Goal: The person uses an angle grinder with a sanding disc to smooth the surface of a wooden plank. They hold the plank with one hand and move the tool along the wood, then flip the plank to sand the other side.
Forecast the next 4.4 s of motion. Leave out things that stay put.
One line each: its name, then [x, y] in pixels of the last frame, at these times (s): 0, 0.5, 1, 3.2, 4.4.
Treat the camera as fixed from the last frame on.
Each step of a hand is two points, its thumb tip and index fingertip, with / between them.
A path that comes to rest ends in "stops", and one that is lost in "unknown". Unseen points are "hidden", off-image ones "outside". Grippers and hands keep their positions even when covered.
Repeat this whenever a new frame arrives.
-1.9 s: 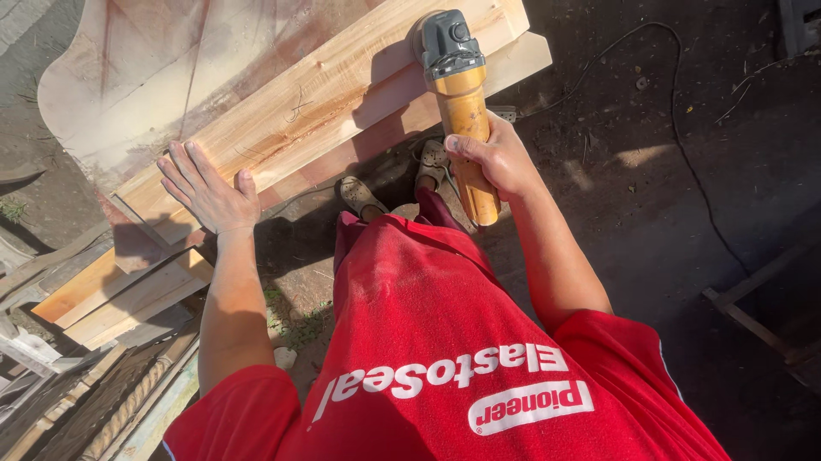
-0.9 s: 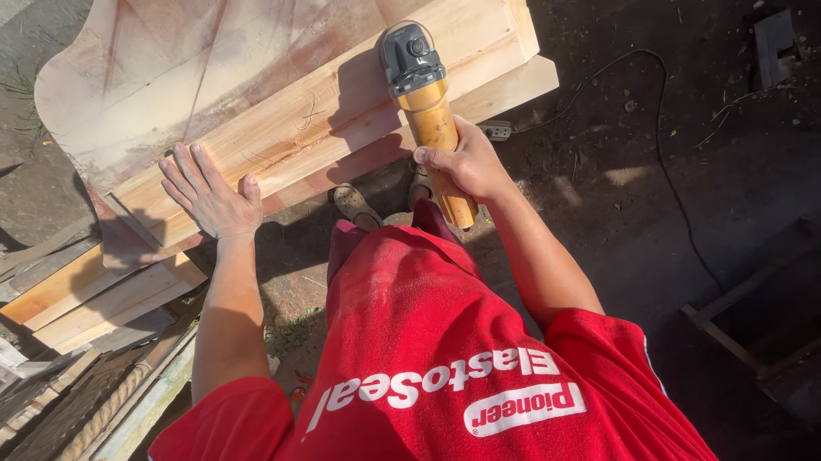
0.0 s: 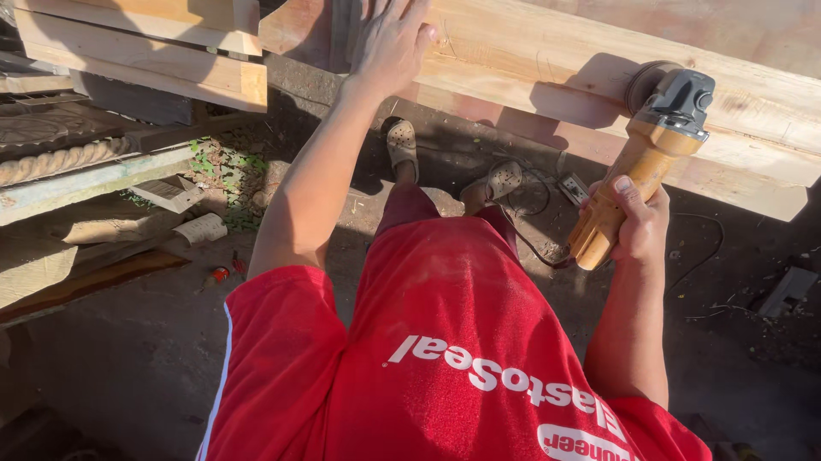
yellow angle grinder: [644, 156] [453, 100] [551, 140] [570, 155] [644, 187]
right hand: [614, 180]/[608, 175] [431, 128]/[442, 122] [524, 153]/[529, 150] [549, 164]/[547, 164] [621, 194]/[617, 189]

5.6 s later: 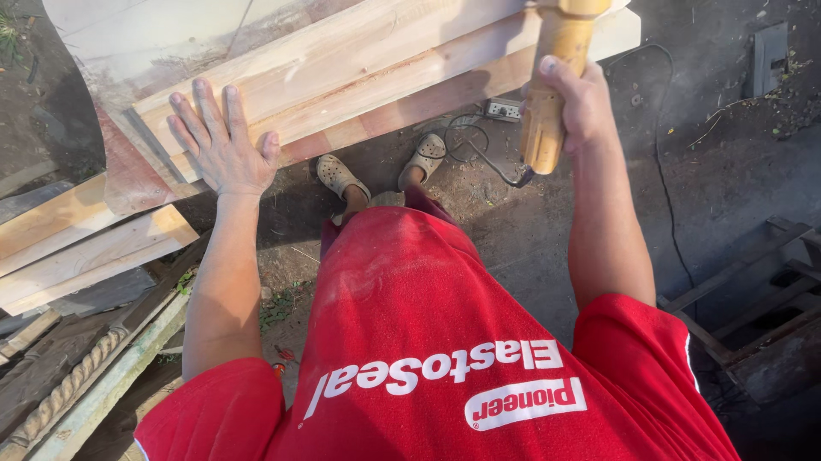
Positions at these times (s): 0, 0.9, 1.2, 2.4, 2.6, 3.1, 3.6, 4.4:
yellow angle grinder: [563, 49] [623, 26] [477, 79] [583, 61] [579, 63] [320, 159] [273, 175] [245, 172]
left hand: [270, 127]/[231, 87] [273, 134]/[233, 93] [272, 131]/[232, 91] [268, 131]/[227, 90] [275, 128]/[236, 92] [314, 189]/[344, 170] [281, 185]/[326, 176] [264, 176]/[307, 170]
right hand: [541, 66]/[536, 60] [600, 36]/[592, 38] [462, 110]/[466, 92] [564, 79]/[563, 74] [550, 89]/[551, 77] [324, 205]/[329, 172] [285, 218]/[286, 195] [251, 213]/[258, 188]

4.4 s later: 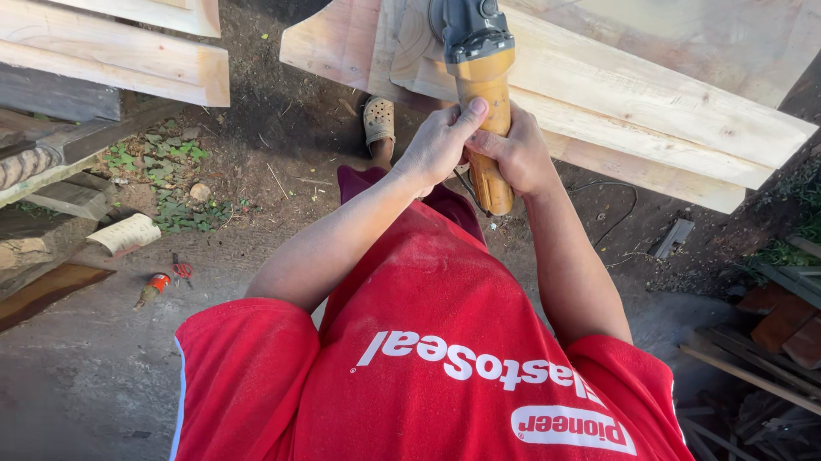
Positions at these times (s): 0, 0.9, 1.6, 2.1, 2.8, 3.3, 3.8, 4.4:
yellow angle grinder: [482, 92] [584, 146] [587, 139] [540, 113] [532, 113] [543, 118] [499, 100] [695, 186]
left hand: [478, 106]/[492, 124] [582, 159]/[558, 178] [585, 152]/[571, 170] [532, 125]/[534, 140] [531, 120]/[539, 144] [542, 135]/[529, 164] [438, 91]/[420, 87] [529, 65]/outside
right hand: [463, 135]/[463, 111] [562, 180]/[557, 157] [567, 173]/[564, 151] [526, 154]/[526, 122] [515, 150]/[514, 126] [524, 153]/[522, 135] [486, 145]/[497, 114] [671, 193]/[665, 185]

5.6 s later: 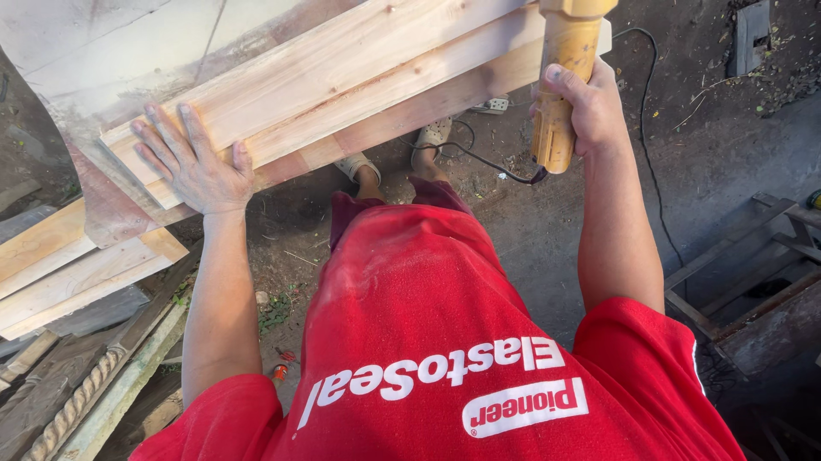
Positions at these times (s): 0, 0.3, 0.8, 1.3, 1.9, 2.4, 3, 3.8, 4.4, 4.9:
yellow angle grinder: [570, 49] [538, 87] [545, 45] [495, 51] [500, 62] [457, 74] [405, 105] [250, 126] [316, 120] [325, 125]
left hand: [237, 139]/[182, 105] [240, 142]/[186, 107] [236, 151]/[184, 119] [237, 151]/[183, 120] [231, 148]/[182, 114] [254, 138]/[199, 103] [238, 126]/[180, 97] [242, 160]/[187, 129] [222, 161]/[181, 123] unknown
right hand: [551, 73]/[549, 59] [517, 116]/[519, 102] [522, 75]/[520, 65] [482, 88]/[484, 66] [489, 92]/[490, 75] [445, 110]/[447, 100] [394, 137]/[401, 121] [256, 165]/[264, 139] [312, 159]/[320, 140] [316, 163]/[326, 144]

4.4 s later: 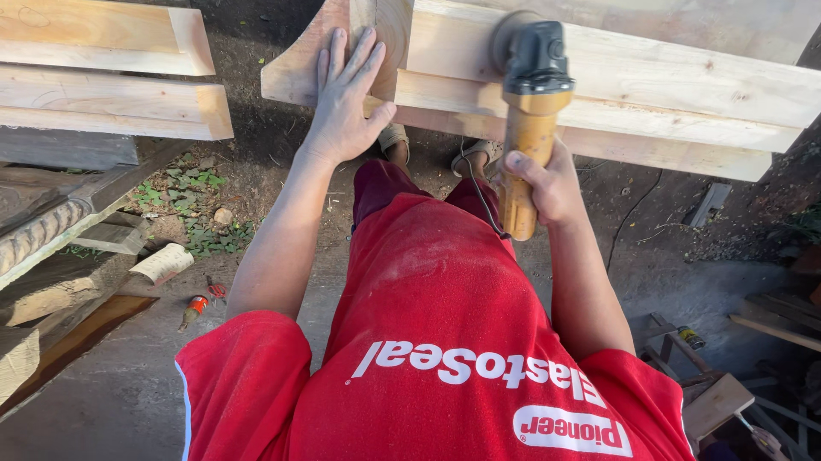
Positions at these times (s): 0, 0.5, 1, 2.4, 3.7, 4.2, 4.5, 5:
yellow angle grinder: [532, 124] [545, 135] [533, 156] [663, 167] [780, 199] [768, 259] [760, 247] [676, 224]
pale wooden plank with mitered ends: [609, 77] [609, 77] [609, 77] [609, 77] [589, 111] [620, 80] [644, 95] [688, 123]
right hand: [510, 156]/[512, 139] [519, 164]/[520, 147] [510, 182]/[514, 164] [643, 190]/[641, 173] [762, 216]/[748, 196] [737, 285]/[733, 244] [719, 281]/[718, 235] [642, 268]/[639, 231]

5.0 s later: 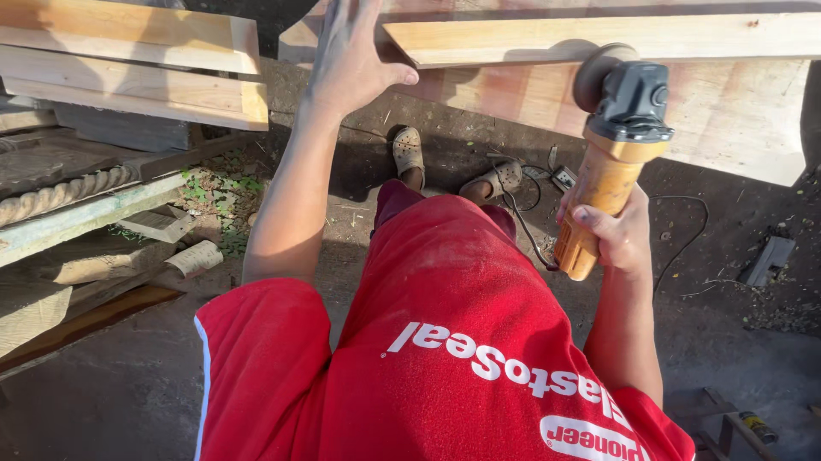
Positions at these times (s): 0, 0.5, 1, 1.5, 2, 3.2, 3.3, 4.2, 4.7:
yellow angle grinder: [612, 164] [441, 110] [417, 108] [411, 104] [567, 114] [444, 101] [463, 104] [471, 124] [568, 133]
pale wooden plank with mitered ends: [609, 38] [541, 35] [533, 43] [535, 45] [567, 27] [522, 31] [525, 30] [536, 39] [550, 43]
left hand: [421, 76]/outside [408, 71]/[367, 25] [402, 69]/[368, 23] [401, 66]/[368, 21] [404, 69]/[370, 25] [409, 72]/[373, 25] [408, 72]/[373, 24] [402, 75]/[375, 33] [402, 73]/[372, 33]
right hand: [578, 211]/[579, 180] [429, 166]/[438, 136] [406, 152]/[418, 131] [398, 148]/[412, 123] [543, 146]/[545, 134] [422, 141]/[434, 120] [436, 143]/[447, 121] [452, 160]/[461, 139] [539, 153]/[541, 139]

